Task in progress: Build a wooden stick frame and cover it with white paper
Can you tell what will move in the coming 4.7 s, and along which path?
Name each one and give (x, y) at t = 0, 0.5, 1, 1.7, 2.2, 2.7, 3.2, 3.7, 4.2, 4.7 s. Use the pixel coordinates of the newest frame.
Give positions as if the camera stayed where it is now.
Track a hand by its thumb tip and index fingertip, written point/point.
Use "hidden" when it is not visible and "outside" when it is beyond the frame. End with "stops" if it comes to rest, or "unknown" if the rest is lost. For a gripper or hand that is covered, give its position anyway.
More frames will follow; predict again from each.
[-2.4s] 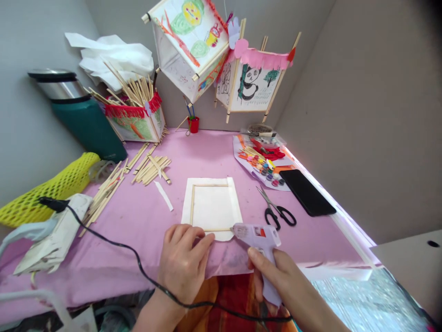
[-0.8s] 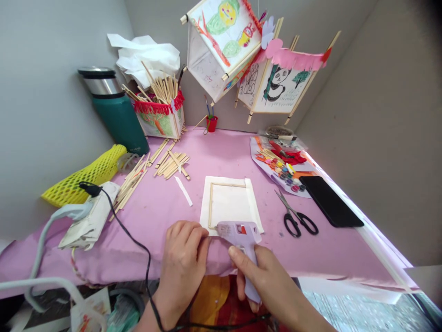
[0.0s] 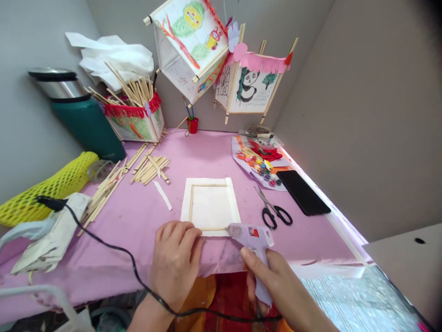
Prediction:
lilac hot glue gun: (253, 243) (263, 245) (272, 222) (217, 160) stops
left hand: (199, 235)/(202, 237) (205, 232)/(209, 235) (212, 230)/(216, 231) (192, 177)/(196, 175) (209, 232)/(216, 227) (212, 228)/(214, 229) (211, 219)/(216, 218) (225, 234)/(231, 228) (224, 234)/(230, 232) (221, 233)/(226, 221)
right hand: (240, 246)/(250, 296) (248, 246)/(257, 294) (254, 226)/(255, 237) (220, 169)/(222, 174) (242, 233)/(237, 225) (240, 227)/(242, 230) (240, 222)/(239, 224) (244, 210)/(243, 211) (239, 232)/(231, 235) (235, 218)/(228, 219)

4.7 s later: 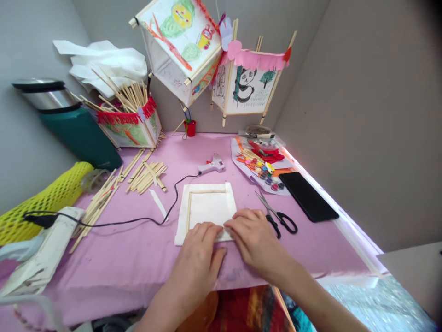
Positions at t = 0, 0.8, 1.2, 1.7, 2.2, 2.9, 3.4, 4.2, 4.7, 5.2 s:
left hand: (219, 246)/(225, 233) (197, 252)/(204, 245) (200, 246)/(203, 241) (185, 248)/(192, 242) (188, 248)/(193, 241) (220, 253)/(229, 240) (235, 245)/(240, 239) (237, 243)/(239, 240) (223, 262)/(233, 254) (188, 257)/(196, 244)
right hand: (235, 229)/(227, 230) (216, 244)/(212, 248) (214, 243)/(213, 247) (204, 241)/(206, 247) (206, 243)/(206, 248) (260, 240)/(247, 234) (255, 240)/(242, 233) (258, 243)/(244, 235) (257, 244)/(243, 233) (214, 249)/(205, 245)

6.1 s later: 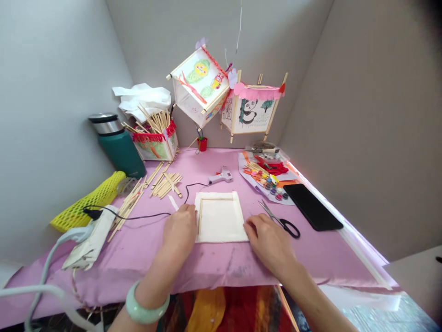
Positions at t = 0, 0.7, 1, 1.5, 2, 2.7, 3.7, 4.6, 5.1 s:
white paper panel with stick frame: (220, 217) (224, 214) (229, 228) (222, 226) (223, 227) (222, 226) (221, 223) stops
left hand: (192, 212)/(194, 214) (196, 204)/(198, 205) (209, 231)/(207, 226) (190, 246)/(191, 240) (188, 226)/(188, 231) (204, 251)/(208, 249) (217, 245)/(221, 249) (214, 240)/(219, 244) (212, 235)/(216, 238)
right hand: (249, 223)/(248, 227) (253, 213)/(253, 217) (253, 205)/(252, 207) (242, 203)/(240, 200) (251, 229)/(254, 240) (260, 254)/(258, 252) (248, 253)/(254, 253) (251, 238)/(250, 243) (249, 235)/(251, 239)

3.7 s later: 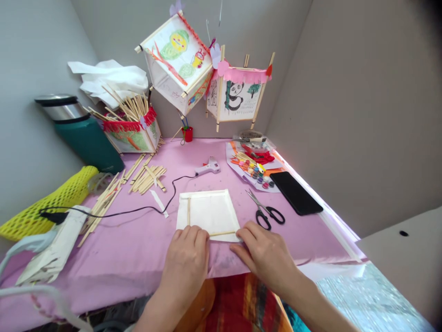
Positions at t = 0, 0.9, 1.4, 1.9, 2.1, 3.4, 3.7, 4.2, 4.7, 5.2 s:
black-handled scissors: (263, 208) (263, 208) (263, 208) (263, 208) (263, 208) (263, 210) (271, 225) (279, 240) (267, 242) (259, 238)
left hand: (203, 239)/(207, 242) (199, 234)/(205, 238) (198, 229)/(202, 232) (221, 249)/(226, 237) (221, 249)/(225, 234) (230, 226)/(234, 223) (231, 226)/(234, 230) (233, 229)/(236, 230) (232, 228)/(236, 231) (224, 229)/(231, 227)
right hand: (235, 243)/(241, 243) (238, 229)/(237, 233) (236, 225)/(238, 229) (238, 225)/(238, 231) (238, 224)/(237, 228) (269, 219)/(271, 214) (287, 234)/(275, 226) (300, 249)/(279, 231) (285, 253)/(259, 238) (273, 248)/(253, 238)

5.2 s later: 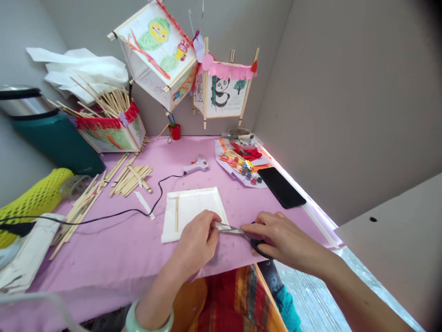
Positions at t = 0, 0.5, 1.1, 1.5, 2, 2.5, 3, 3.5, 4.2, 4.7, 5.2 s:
lilac hot glue gun: (199, 164) (199, 164) (199, 164) (199, 164) (199, 164) (199, 164) (199, 164) (199, 164) (194, 165) (200, 153) (275, 198)
black-handled scissors: (247, 234) (247, 234) (244, 235) (242, 234) (252, 210) (249, 207) stops
small white paper scrap: hidden hidden (214, 224) (212, 222) (224, 199) stops
left hand: (213, 227)/(220, 225) (210, 230)/(218, 223) (209, 229)/(216, 218) (208, 229)/(214, 215) (217, 228)/(227, 228) stops
right hand: (261, 242)/(242, 234) (261, 240)/(246, 238) (256, 243)/(239, 235) (255, 236)/(238, 232) (262, 216)/(253, 206) (232, 228)/(233, 231) (231, 222)/(233, 227) (235, 227)/(235, 230) (192, 170)/(191, 166) (194, 166)/(194, 167) (265, 230)/(248, 214)

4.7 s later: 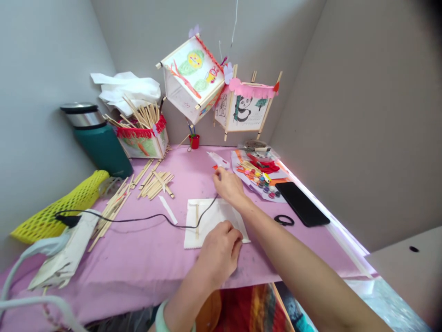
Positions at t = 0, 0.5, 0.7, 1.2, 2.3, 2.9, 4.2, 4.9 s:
lilac hot glue gun: (221, 163) (311, 216) (317, 257) (295, 257) (277, 257) (280, 258) (292, 264) (289, 269)
right hand: (216, 175)/(214, 176) (298, 246)/(276, 228) (297, 265)/(280, 247) (270, 257)/(267, 265) (259, 256)/(261, 283) (262, 257)/(264, 284) (272, 262)/(267, 281) (264, 266)/(268, 298)

